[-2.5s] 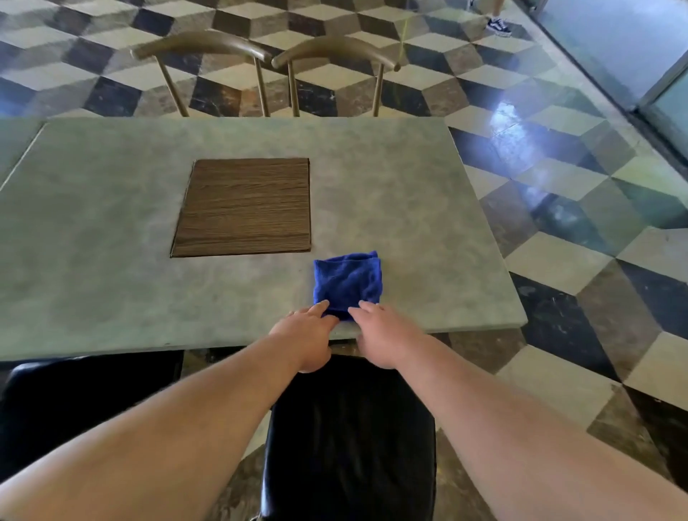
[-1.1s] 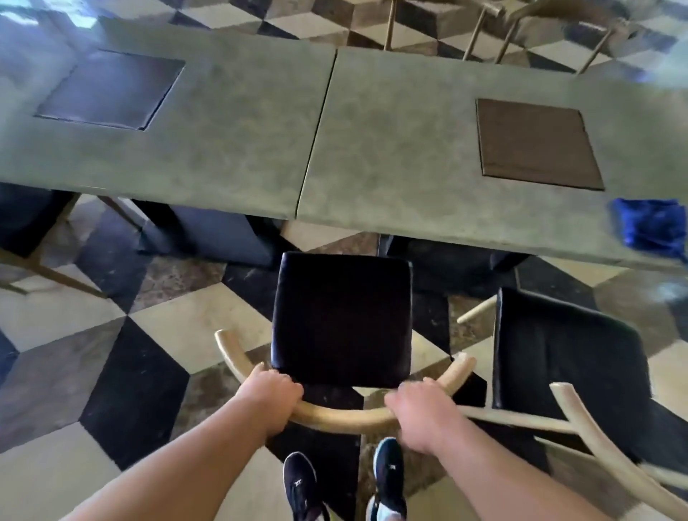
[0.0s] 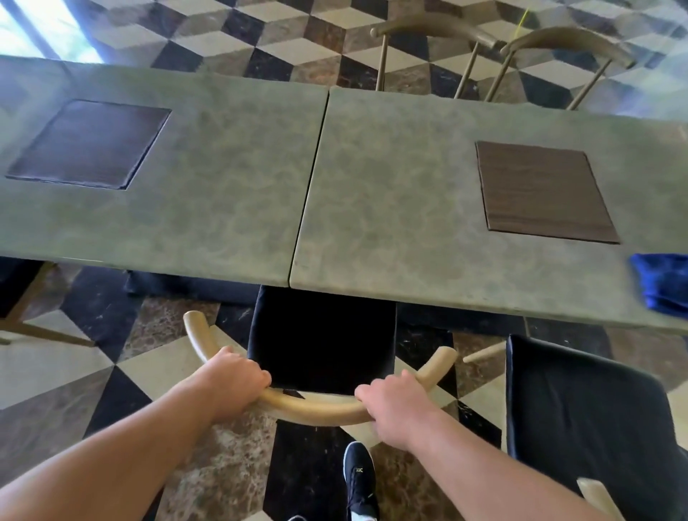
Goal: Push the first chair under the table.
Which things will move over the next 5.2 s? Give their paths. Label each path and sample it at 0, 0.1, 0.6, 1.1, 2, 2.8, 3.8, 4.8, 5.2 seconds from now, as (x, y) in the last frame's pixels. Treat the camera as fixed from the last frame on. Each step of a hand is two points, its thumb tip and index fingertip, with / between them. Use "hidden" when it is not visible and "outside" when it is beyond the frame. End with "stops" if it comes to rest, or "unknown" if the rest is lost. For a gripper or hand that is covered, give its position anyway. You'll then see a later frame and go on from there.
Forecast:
wooden chair with black seat: (323, 346) (323, 338) (331, 326) (334, 329) (370, 334) (370, 334) (370, 334) (335, 327) (332, 331)
wooden chair with black seat: (591, 430) (591, 430) (591, 430) (591, 430) (591, 430) (564, 433) (514, 357) (522, 358) (520, 356)
left hand: (248, 390)/(256, 384) (247, 378)/(259, 373) (264, 346)/(277, 340) (301, 374)/(304, 355) outside outside (546, 394)/(555, 390) (410, 374)/(403, 341) (411, 381)/(411, 364)
right hand: (376, 412)/(369, 408) (379, 397)/(370, 392) (377, 359)/(370, 351) (385, 377)/(379, 363) outside outside (683, 410)/(671, 408) (516, 401)/(522, 381) (511, 395)/(517, 378)

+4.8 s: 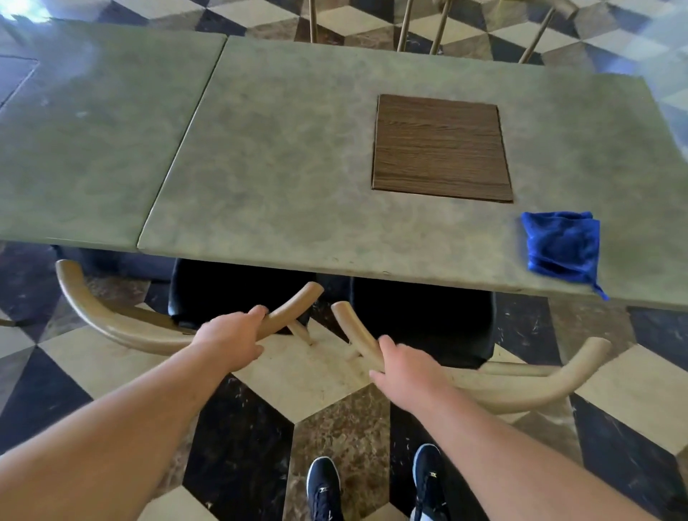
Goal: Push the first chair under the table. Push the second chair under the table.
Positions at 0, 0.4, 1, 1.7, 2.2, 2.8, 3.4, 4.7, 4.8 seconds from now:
wooden chair with black seat: (231, 299) (227, 302) (230, 240) stops
wooden chair with black seat: (428, 328) (424, 325) (476, 342) stops
left hand: (264, 343)/(264, 309) (261, 350)/(264, 332) (370, 348)/(359, 288) outside outside outside outside outside outside
right hand: (369, 369)/(382, 348) (368, 363)/(378, 345) (410, 374)/(423, 314) outside outside outside outside outside outside

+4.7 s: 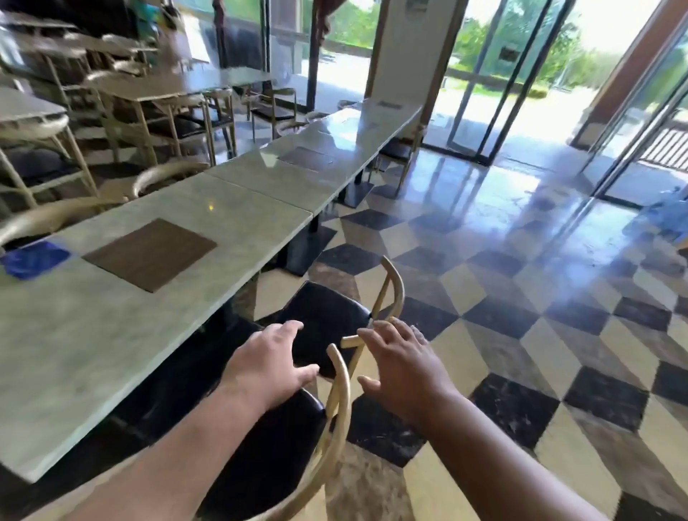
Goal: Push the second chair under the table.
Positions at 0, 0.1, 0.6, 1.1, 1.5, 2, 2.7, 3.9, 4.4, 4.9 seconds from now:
wooden chair with black seat: (269, 451) (269, 451) (269, 451) (256, 445) (252, 443) (208, 414) (203, 396) (198, 384) stops
left hand: (320, 363)/(300, 319) (316, 353)/(294, 316) (306, 415)/(277, 393) (336, 470)/(300, 459) (292, 483)/(301, 476) (224, 444)/(233, 435) (195, 402)/(206, 392) (324, 327)/(295, 306) (402, 304)/(373, 304) (377, 318)/(378, 315)
right hand: (355, 377)/(358, 325) (346, 366)/(345, 317) (349, 383)/(327, 350) (355, 419)/(321, 403) (336, 402)/(332, 406) (278, 379)/(272, 379) (247, 344)/(244, 345) (331, 322)/(306, 293) (401, 296)/(374, 282) (396, 281)/(392, 286)

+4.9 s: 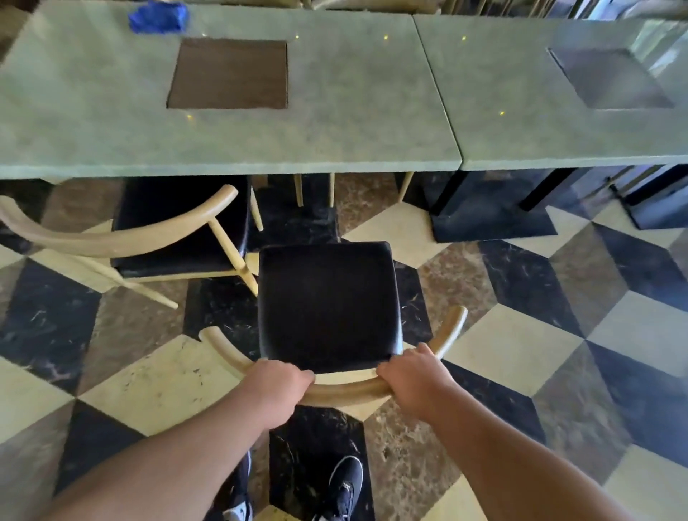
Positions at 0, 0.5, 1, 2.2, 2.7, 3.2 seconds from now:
wooden chair with black seat: (329, 309) (341, 255) (342, 239) (334, 241) (334, 234) (337, 236)
left hand: (281, 386)/(301, 384) (296, 287)/(309, 286) (311, 231)/(323, 234) (201, 231)/(194, 209) (196, 234)/(191, 218) (199, 230)/(189, 223)
right hand: (403, 381)/(389, 379) (400, 291)/(393, 290) (398, 238)/(393, 234) (321, 253)/(316, 252) (302, 234)/(301, 227) (268, 221)/(269, 209)

